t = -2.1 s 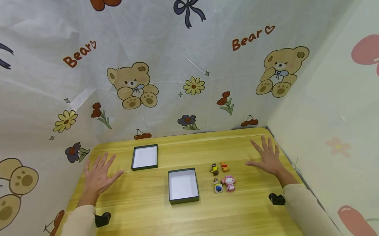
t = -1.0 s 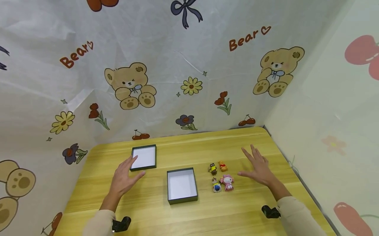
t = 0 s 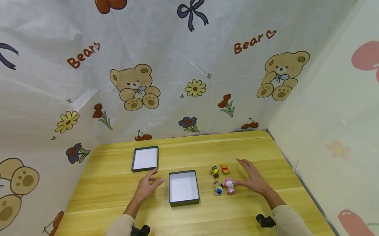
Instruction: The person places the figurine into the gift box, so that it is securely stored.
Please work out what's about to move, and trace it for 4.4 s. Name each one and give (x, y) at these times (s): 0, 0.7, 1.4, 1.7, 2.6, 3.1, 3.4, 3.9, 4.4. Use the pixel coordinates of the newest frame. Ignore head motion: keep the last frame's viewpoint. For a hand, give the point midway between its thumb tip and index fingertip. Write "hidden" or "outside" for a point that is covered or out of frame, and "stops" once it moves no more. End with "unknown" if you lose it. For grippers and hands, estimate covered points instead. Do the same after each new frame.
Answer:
left hand: (163, 174) (170, 177) (173, 181) stops
right hand: (238, 171) (234, 177) (231, 181) (230, 182) (229, 183) (230, 183) (230, 183) (230, 182) (231, 178)

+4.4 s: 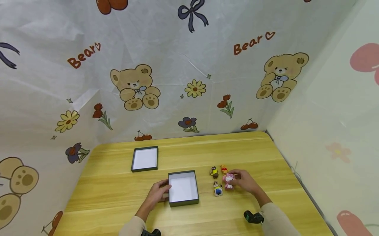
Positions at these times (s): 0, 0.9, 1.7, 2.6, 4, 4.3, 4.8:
pink and white cartoon figurine: (229, 181) (222, 176) (209, 174) (197, 173) (180, 182) (179, 183) (178, 187)
right hand: (230, 178) (224, 175) (210, 173) (198, 172) (181, 182) (180, 183) (178, 188)

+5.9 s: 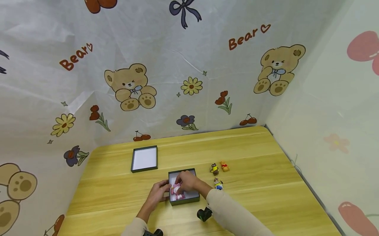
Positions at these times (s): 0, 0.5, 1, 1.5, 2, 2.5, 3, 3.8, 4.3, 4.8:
right hand: (178, 191) (179, 192) (179, 193) (179, 193) (178, 192) (182, 182) (199, 174) (217, 180) (220, 183) (219, 184)

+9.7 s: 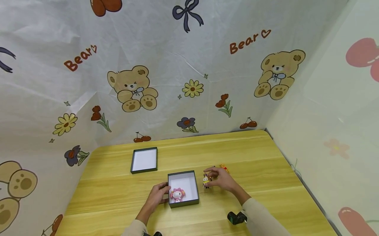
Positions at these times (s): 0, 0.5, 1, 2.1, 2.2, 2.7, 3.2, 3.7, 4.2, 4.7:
white, yellow and blue figurine: (206, 182) (203, 180) (200, 181) (193, 183) (192, 183) (190, 187) (189, 188) (189, 192) stops
right hand: (207, 180) (203, 178) (200, 179) (194, 181) (193, 181) (190, 184) (189, 188) (189, 193) stops

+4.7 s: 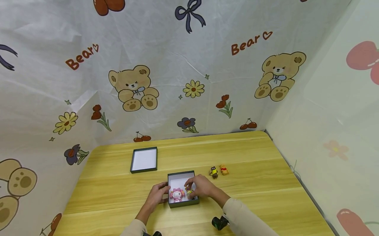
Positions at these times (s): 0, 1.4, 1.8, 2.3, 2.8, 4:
right hand: (188, 194) (189, 194) (189, 194) (190, 192) (197, 179) (222, 167)

